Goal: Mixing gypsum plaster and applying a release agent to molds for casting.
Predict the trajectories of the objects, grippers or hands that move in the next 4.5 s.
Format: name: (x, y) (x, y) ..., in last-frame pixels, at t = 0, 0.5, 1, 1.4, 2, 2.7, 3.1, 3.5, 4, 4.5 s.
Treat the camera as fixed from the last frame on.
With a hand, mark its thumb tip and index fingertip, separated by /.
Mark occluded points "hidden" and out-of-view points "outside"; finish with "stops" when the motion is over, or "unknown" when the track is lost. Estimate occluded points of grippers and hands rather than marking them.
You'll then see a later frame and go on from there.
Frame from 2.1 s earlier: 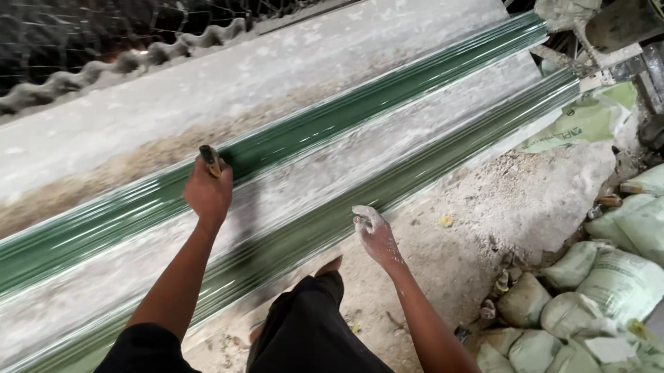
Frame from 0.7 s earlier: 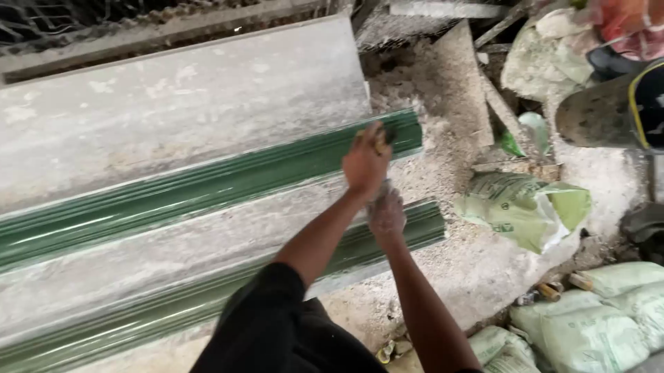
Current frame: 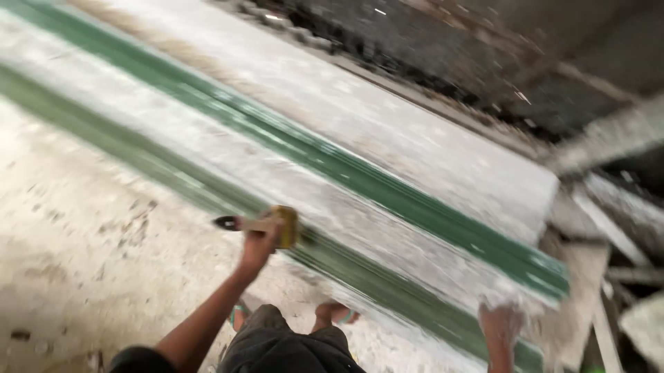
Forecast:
paintbrush with wooden handle and yellow ferrule: (264, 225) (91, 317) outside outside outside outside outside outside outside outside
left hand: (281, 224)/(279, 215) (93, 307)/(105, 294) outside/(5, 358) outside outside outside outside outside outside outside
right hand: (475, 291)/(509, 293) (293, 215)/(298, 202) (159, 198)/(155, 189) (2, 149)/outside outside outside outside (21, 79)/(33, 76) outside outside

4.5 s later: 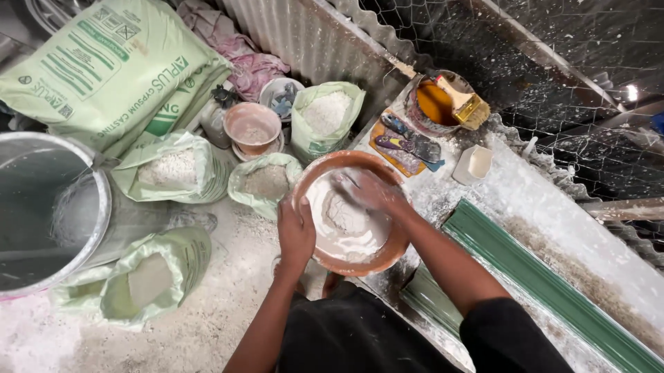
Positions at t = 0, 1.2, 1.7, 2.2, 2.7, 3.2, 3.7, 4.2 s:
right hand: (345, 183)/(347, 172) (338, 203)/(347, 211) (359, 217)/(369, 215) (350, 192)/(352, 197) (330, 190)/(338, 204) (341, 224)/(343, 222) (360, 221)/(361, 218) (385, 219)/(386, 215)

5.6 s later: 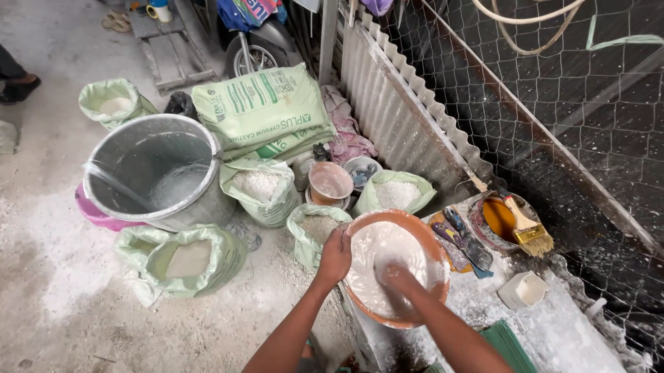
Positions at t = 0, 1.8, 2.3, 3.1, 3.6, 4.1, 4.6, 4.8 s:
right hand: (383, 278)/(382, 269) (375, 271)/(387, 267) (378, 280)/(379, 280) (386, 279)/(385, 276) (385, 270)/(385, 268) (382, 273)/(382, 271) (406, 272)/(404, 265) (411, 282)/(409, 277)

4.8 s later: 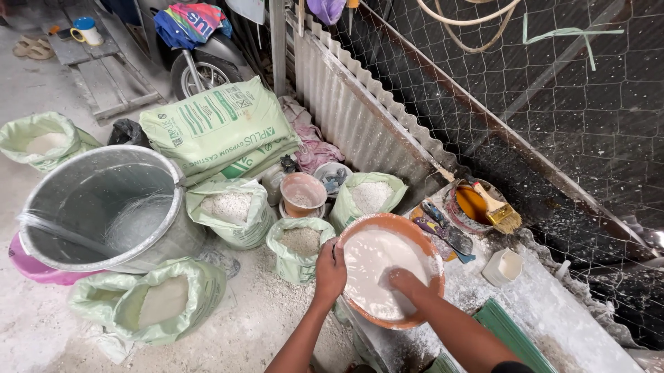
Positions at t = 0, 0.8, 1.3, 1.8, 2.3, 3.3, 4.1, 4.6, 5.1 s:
right hand: (391, 284)/(388, 280) (369, 282)/(365, 280) (362, 274)/(356, 270) (362, 288)/(357, 285) (378, 291)/(381, 287) (368, 287)/(370, 286) (379, 307)/(385, 304) (395, 290)/(396, 287) (370, 287)/(371, 288)

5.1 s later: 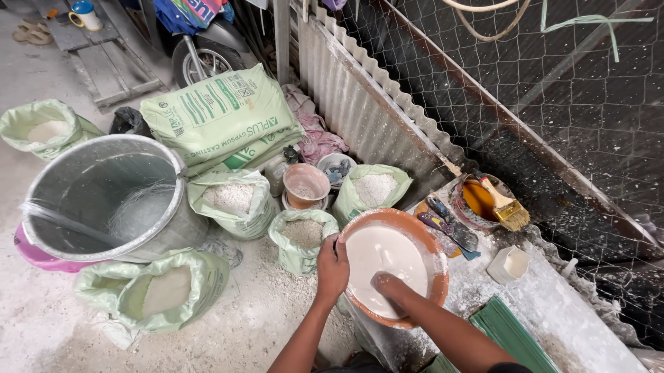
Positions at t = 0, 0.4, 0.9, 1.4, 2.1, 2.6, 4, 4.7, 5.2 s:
right hand: (374, 281)/(374, 282) (373, 285)/(375, 287) (362, 291)/(364, 290) (357, 289)/(358, 284) (375, 288)/(373, 280) (386, 296)/(384, 291) (381, 293)/(378, 290) (374, 317)/(374, 315) (371, 297)/(372, 297)

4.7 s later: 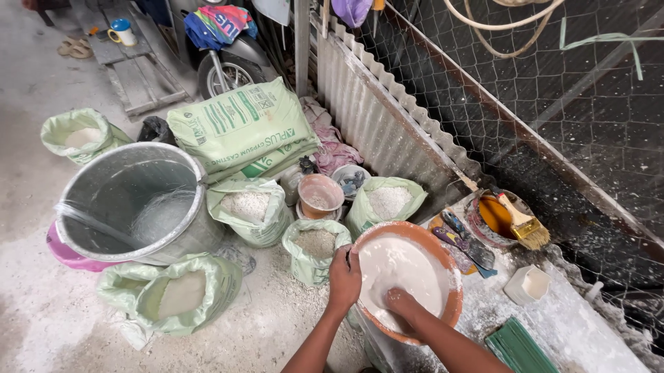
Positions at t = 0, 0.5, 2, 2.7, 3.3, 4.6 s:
right hand: (388, 329)/(388, 327) (385, 309)/(386, 309) (386, 299)/(389, 298) (401, 313)/(398, 307) (394, 285)/(393, 284) (388, 300)/(385, 293)

